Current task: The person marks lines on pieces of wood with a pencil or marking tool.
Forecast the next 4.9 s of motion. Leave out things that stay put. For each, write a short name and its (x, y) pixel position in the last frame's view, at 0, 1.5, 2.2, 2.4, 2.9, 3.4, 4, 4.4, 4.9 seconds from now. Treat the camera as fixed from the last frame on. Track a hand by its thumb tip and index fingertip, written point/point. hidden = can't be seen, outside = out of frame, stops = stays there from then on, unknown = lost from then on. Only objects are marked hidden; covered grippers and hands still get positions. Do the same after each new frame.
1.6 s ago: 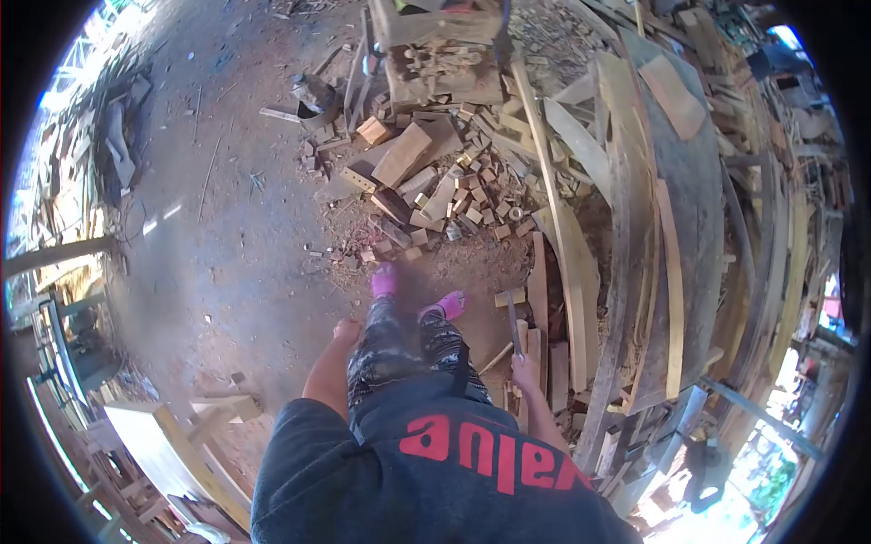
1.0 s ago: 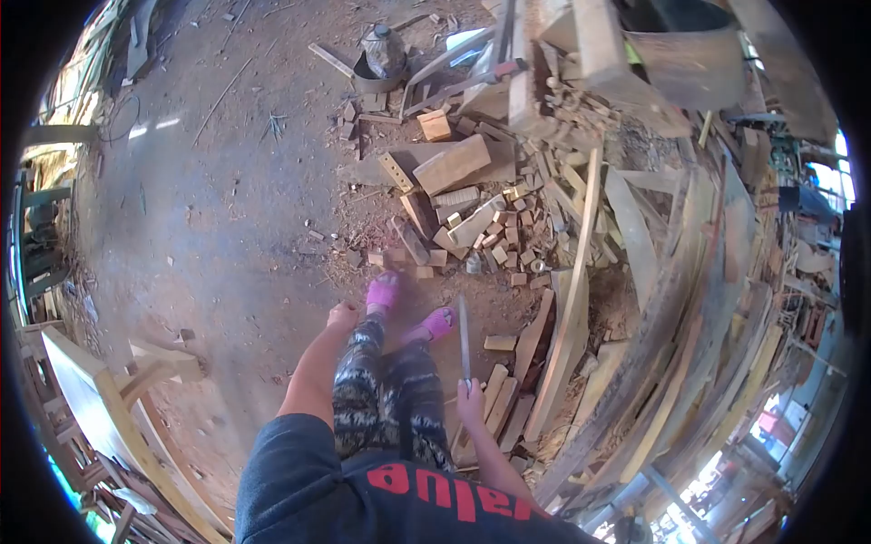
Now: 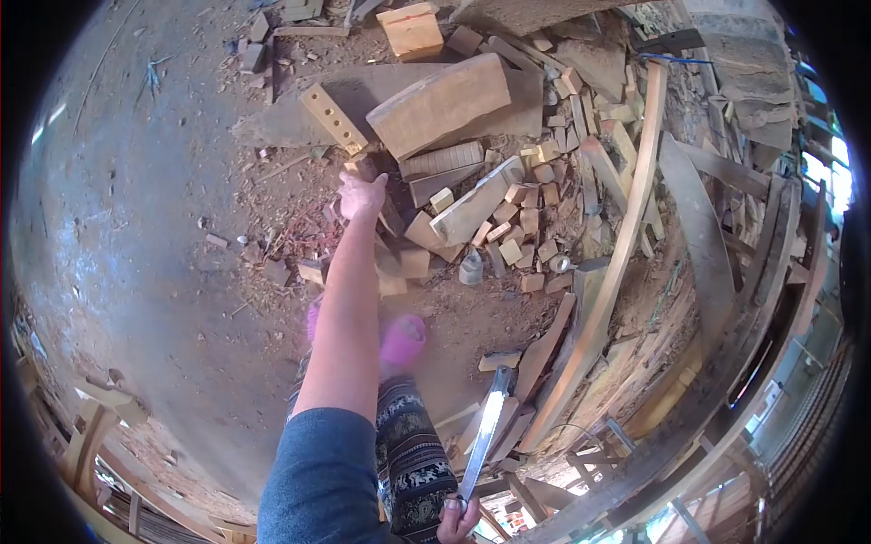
narrow metal hand saw blade: (485, 435) (444, 451) (647, 463) (730, 468) (715, 469) (716, 468) (715, 462) (702, 482) hidden
short brown wood offcut: (380, 194) (324, 268) (379, 168) (392, 181) stops
left hand: (386, 177)/(344, 177) (334, 260)/(346, 266) (380, 350)/(374, 348) (415, 389)/(411, 387) (481, 394)/(480, 388) (542, 366)/(549, 361) (621, 288)/(616, 283) (639, 234)/(636, 231) (643, 238)/(643, 230)
right hand: (443, 503)/(459, 495) (430, 509)/(433, 506) (611, 504)/(606, 506) (692, 493)/(694, 491) (707, 476)/(706, 475) (708, 476)/(708, 475) (698, 476)/(693, 477) (686, 479)/(676, 492) (696, 470)/(692, 482)

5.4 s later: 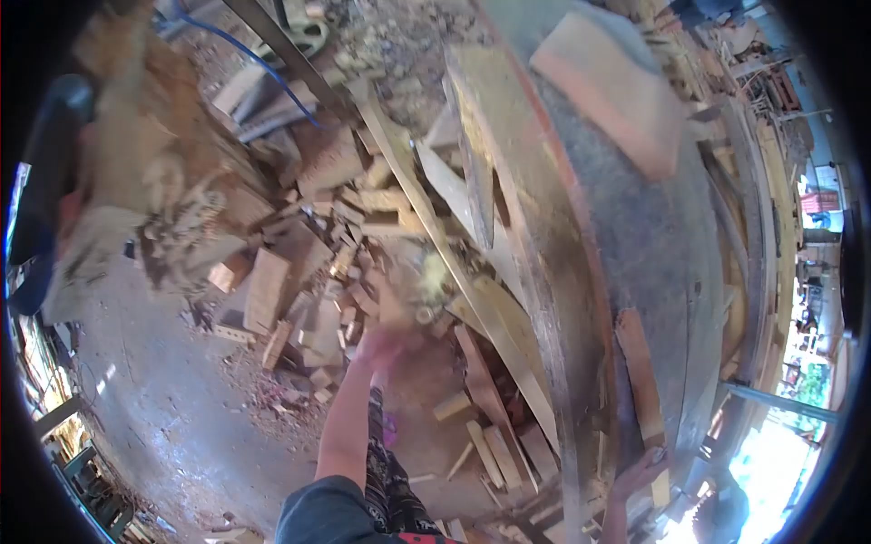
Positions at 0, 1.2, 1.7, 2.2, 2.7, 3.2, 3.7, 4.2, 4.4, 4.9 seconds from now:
narrow metal hand saw blade: hidden (659, 423) (656, 426) (673, 441) (681, 432) (664, 452) (691, 439) (699, 386) (717, 376) (659, 461)
tapered reddish wooden wedge: (388, 305) (314, 415) (322, 421) (324, 472) (292, 521) (308, 522) outside (344, 448) (408, 421) (666, 437)
left hand: (388, 326)/(397, 320) (313, 413)/(304, 409) (317, 409)/(303, 402) (318, 476)/(315, 470) (289, 519)/(286, 516) (303, 520)/(302, 519) outside (320, 471)/(315, 457) (370, 464)/(360, 426) (614, 467)/(631, 411)
right hand: (656, 450)/(663, 447) (651, 450)/(662, 445) (651, 452)/(659, 449) (659, 464)/(671, 461) (669, 447)/(681, 440) (654, 461)/(667, 454) (687, 443)/(696, 441) (695, 393)/(708, 388) (713, 386)/(723, 383) (659, 459)/(657, 453)

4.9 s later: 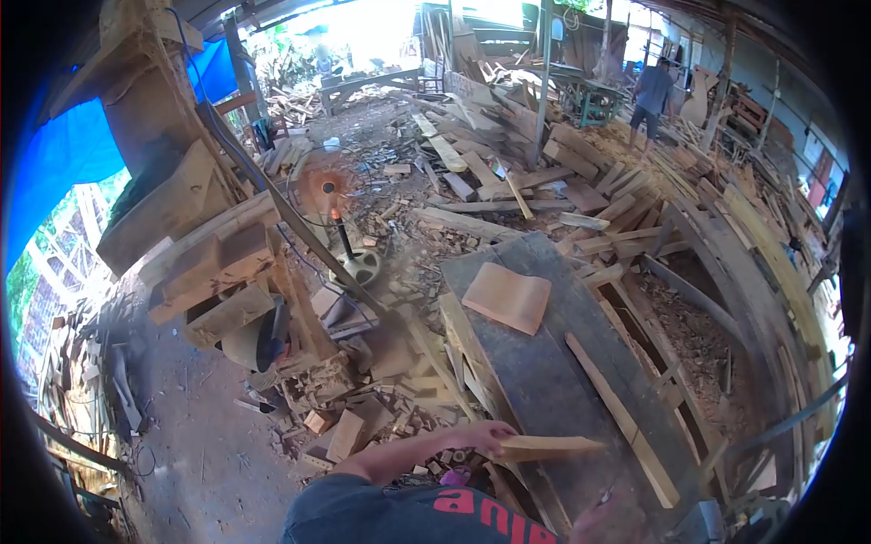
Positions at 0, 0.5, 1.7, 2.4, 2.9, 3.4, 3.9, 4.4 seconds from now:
narrow metal hand saw blade: (607, 495) (609, 485) (585, 497) (585, 493) (605, 515) (603, 500) (589, 515) (611, 517)
tapered reddish wooden wedge: (544, 447) (582, 477) (597, 479) (592, 479) (590, 474) (574, 446) (569, 453) (588, 477)
left hand: (500, 454)/(515, 435) (555, 474)/(570, 459) (591, 462)/(587, 455) (592, 455)/(583, 455) (582, 486)/(581, 465) (582, 454)/(563, 458) (576, 456)/(568, 461) (577, 484)/(583, 465)
right hand: (601, 491)/(606, 492) (570, 522)/(575, 521) (564, 526)/(566, 529) (568, 519)/(572, 519) outside (567, 543)/outside outside outside

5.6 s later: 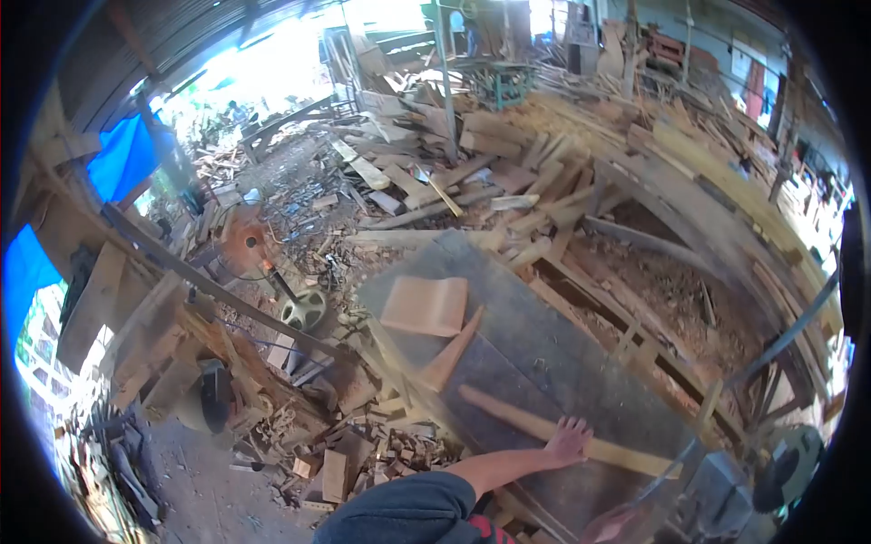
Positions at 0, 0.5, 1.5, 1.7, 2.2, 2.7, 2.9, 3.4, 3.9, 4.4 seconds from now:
narrow metal hand saw blade: (663, 476) (659, 476) (591, 489) (582, 496) (578, 493) (578, 486) (576, 496) (577, 482) (580, 476) (578, 485)
long pale wooden strip: (565, 437) (531, 469) (544, 470) (551, 469) stops
left hand: (583, 455)/(588, 429) (558, 486)/(560, 464) (565, 461)/(558, 462) (566, 454)/(557, 457) (574, 454)/(562, 455) stops
right hand: (628, 495)/(638, 498) (624, 505)/(633, 504) (568, 535)/(572, 537) (566, 536)/(569, 540) (567, 521)/(571, 527) (568, 520)/(571, 521) (566, 523)/(569, 524) (567, 510)/(571, 511) (569, 504)/(574, 507) (568, 516)/(573, 517)

